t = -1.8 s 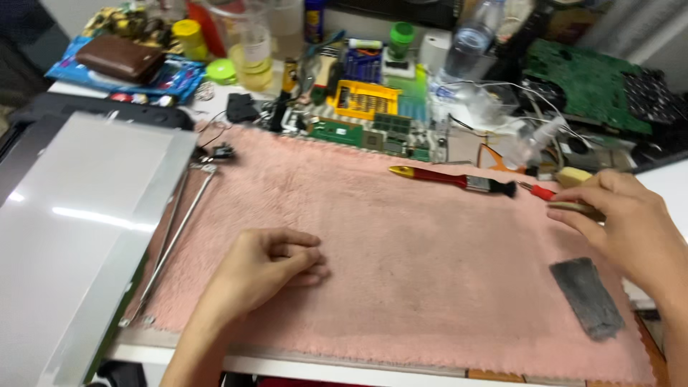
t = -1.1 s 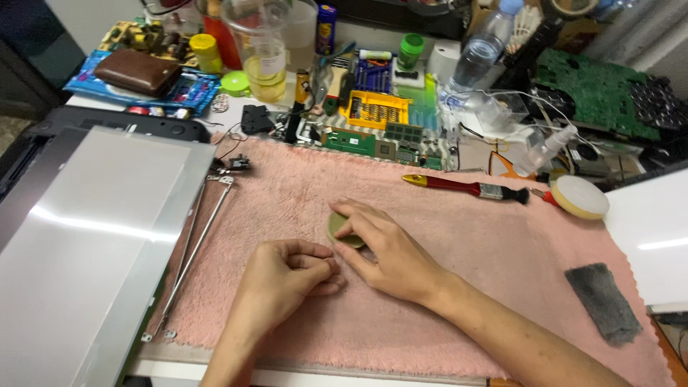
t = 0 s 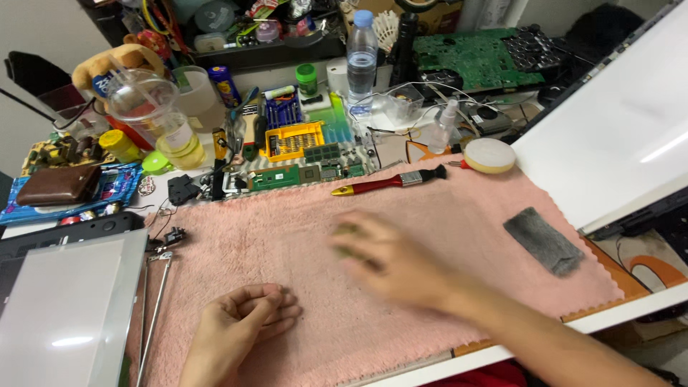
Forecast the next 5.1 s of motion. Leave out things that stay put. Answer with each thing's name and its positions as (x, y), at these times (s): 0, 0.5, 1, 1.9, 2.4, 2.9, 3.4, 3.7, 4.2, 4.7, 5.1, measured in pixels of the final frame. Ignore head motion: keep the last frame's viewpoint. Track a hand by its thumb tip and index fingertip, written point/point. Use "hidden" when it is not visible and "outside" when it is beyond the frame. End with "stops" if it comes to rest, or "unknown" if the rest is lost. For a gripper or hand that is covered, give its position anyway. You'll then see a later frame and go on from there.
round olive-green pad: (355, 245) (373, 256) (426, 243) (468, 257) (330, 334) (511, 276) (409, 257) (337, 224) (297, 252) (295, 276) (302, 290)
left hand: (275, 296)/(282, 292) (275, 294)/(283, 295) (278, 299)/(288, 289) (280, 298)/(286, 290) (288, 305)/(291, 287) (281, 307)/(284, 289) (294, 312)/(283, 276) (279, 297)/(271, 269) (288, 302)/(268, 248) (293, 304)/(277, 248) (280, 303)/(290, 255)
right hand: (343, 262)/(325, 243) (378, 276)/(343, 257) (414, 259)/(404, 213) (464, 272)/(451, 233) (326, 364)/(306, 339) (511, 296)/(488, 264) (409, 290)/(401, 223) (325, 247)/(331, 205) (290, 272)/(276, 251) (295, 293)/(278, 280) (310, 316)/(285, 295)

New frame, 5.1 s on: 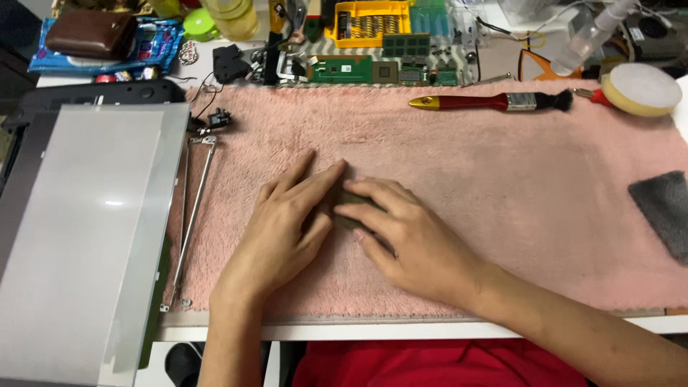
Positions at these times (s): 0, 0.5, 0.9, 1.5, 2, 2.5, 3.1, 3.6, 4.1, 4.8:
round olive-green pad: (355, 206) (367, 284) (396, 160) (417, 258) (440, 191) (469, 181) (495, 258) (527, 205) (555, 148) (473, 249)
left hand: (327, 215)/(345, 164) (345, 220)/(353, 174) (349, 208)/(352, 165) (350, 209)/(351, 166) (364, 217)/(354, 168) (361, 218)/(353, 168) (359, 224)/(352, 171) (354, 226)/(349, 172) (346, 223)/(344, 171) (344, 206)/(351, 173)
right hand: (359, 235)/(335, 207) (364, 307)/(344, 288) (385, 178)/(372, 148) (403, 283)/(391, 250) (423, 209)/(411, 183) (451, 191)/(444, 158) (478, 283)/(468, 245) (508, 223)/(495, 189) (535, 156)/(533, 127) (463, 284)/(446, 247)

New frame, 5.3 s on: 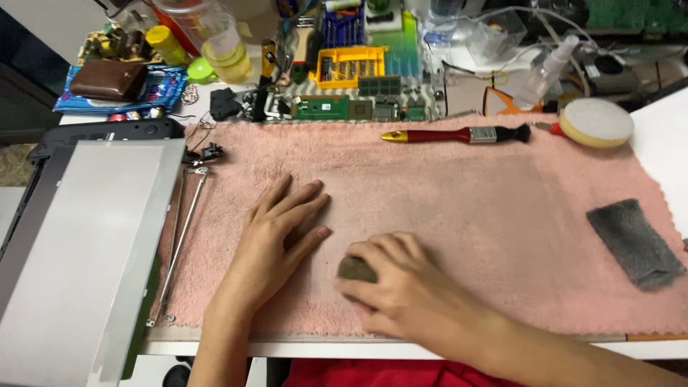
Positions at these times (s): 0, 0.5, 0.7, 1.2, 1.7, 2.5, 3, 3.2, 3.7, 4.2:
round olive-green pad: (359, 277) (573, 278) (532, 259) (353, 252) (530, 223) (535, 207) (328, 200) (364, 194) (564, 158) (576, 147)
left hand: (327, 234)/(330, 197) (327, 238)/(332, 203) (335, 270)/(332, 198) (324, 298)/(317, 188) (335, 284)/(320, 184) (329, 261)/(320, 185) (327, 245)/(311, 176) (323, 247)/(303, 172) (325, 236)/(318, 180) (308, 206)/(301, 184)
right hand: (356, 322)/(336, 288) (564, 309)/(544, 277) (519, 288)/(505, 247) (352, 282)/(332, 260) (512, 243)/(498, 210) (524, 228)/(509, 203) (321, 223)/(307, 199) (361, 217)/(348, 197) (539, 173)/(536, 149) (616, 214)/(622, 188)

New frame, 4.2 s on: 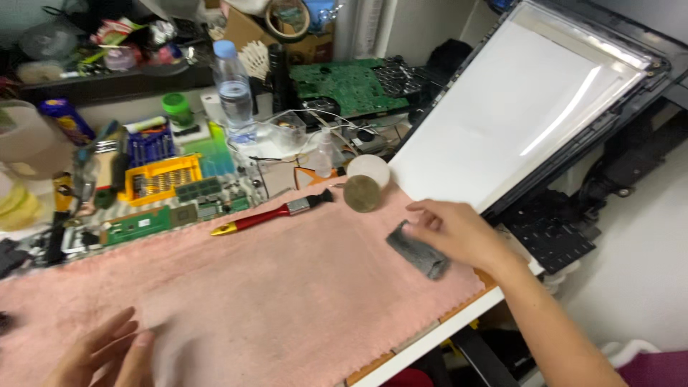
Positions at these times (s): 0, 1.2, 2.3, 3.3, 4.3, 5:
folded gray cloth: (418, 250) (126, 338) (215, 379) (207, 343) (267, 299) (348, 250)
left hand: (146, 333)/(131, 311) (165, 349)/(125, 294) (175, 343)/(164, 307) outside/(156, 323) outside/(123, 316) outside/(120, 318)
right hand: (405, 232)/(405, 211) (163, 322)/(153, 317) outside (227, 375)/outside (294, 312)/(260, 323) (370, 269)/(334, 265)

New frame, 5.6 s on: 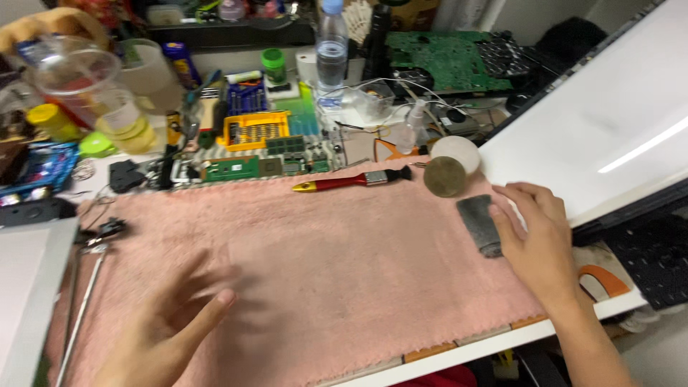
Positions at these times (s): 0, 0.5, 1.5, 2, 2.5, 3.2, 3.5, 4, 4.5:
round olive-green pad: (445, 176) (445, 176) (445, 176) (445, 176) (432, 176) (368, 155) stops
folded gray cloth: (483, 226) (480, 218) (480, 218) (500, 209) (494, 218) stops
translucent plastic sheet: (344, 274) (348, 274) (351, 278) (353, 264) (342, 259) (331, 266) (326, 266) (329, 273) (354, 249)
left hand: (227, 301)/(211, 252) (206, 292)/(224, 250) (227, 288)/(244, 254) (230, 282)/(251, 253) (229, 282)/(250, 252) (228, 283)/(248, 251) (225, 286)/(239, 244) (221, 289)/(233, 250) (199, 283)/(206, 260)
right hand: (496, 210)/(496, 188) (514, 221)/(449, 213) (504, 202)/(508, 194) (478, 212)/(493, 179) (432, 172)/(439, 169) (433, 171)/(445, 141) (435, 171)/(444, 139) (438, 202)/(416, 198) (495, 206)/(483, 192)

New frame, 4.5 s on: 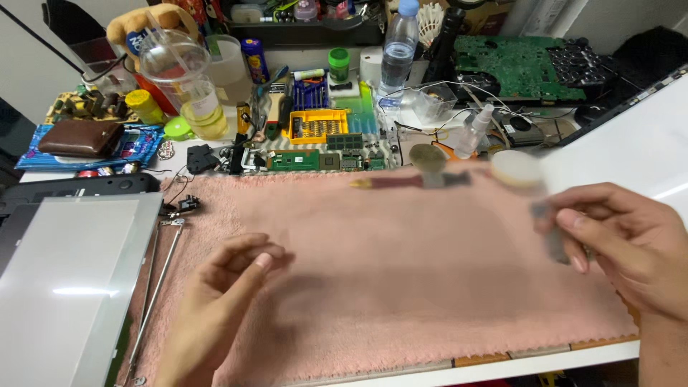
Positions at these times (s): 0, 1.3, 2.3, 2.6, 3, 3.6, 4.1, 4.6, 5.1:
translucent plastic sheet: (414, 247) (402, 275) (392, 281) (391, 273) (399, 276) (399, 270) (401, 270) (397, 268) (394, 274)
small clear spray bottle: (473, 131) (473, 131) (473, 131) (473, 131) (470, 130) (410, 226) (428, 292) (525, 266) (560, 233)
left hand: (265, 262)/(271, 242) (288, 270)/(282, 247) (289, 277)/(287, 255) (297, 273)/(294, 254) (292, 271)/(290, 253) (263, 251)/(289, 247) (251, 245)/(282, 237) (253, 244)/(280, 237) (259, 241)/(283, 240)
right hand: (566, 220)/(552, 204) (550, 246)/(513, 235) (464, 254)/(494, 209) (482, 163)/(513, 121) (470, 127)/(491, 95) (393, 224)/(381, 208) (409, 292)/(395, 279) (509, 265)/(491, 249) (547, 231)/(534, 210)

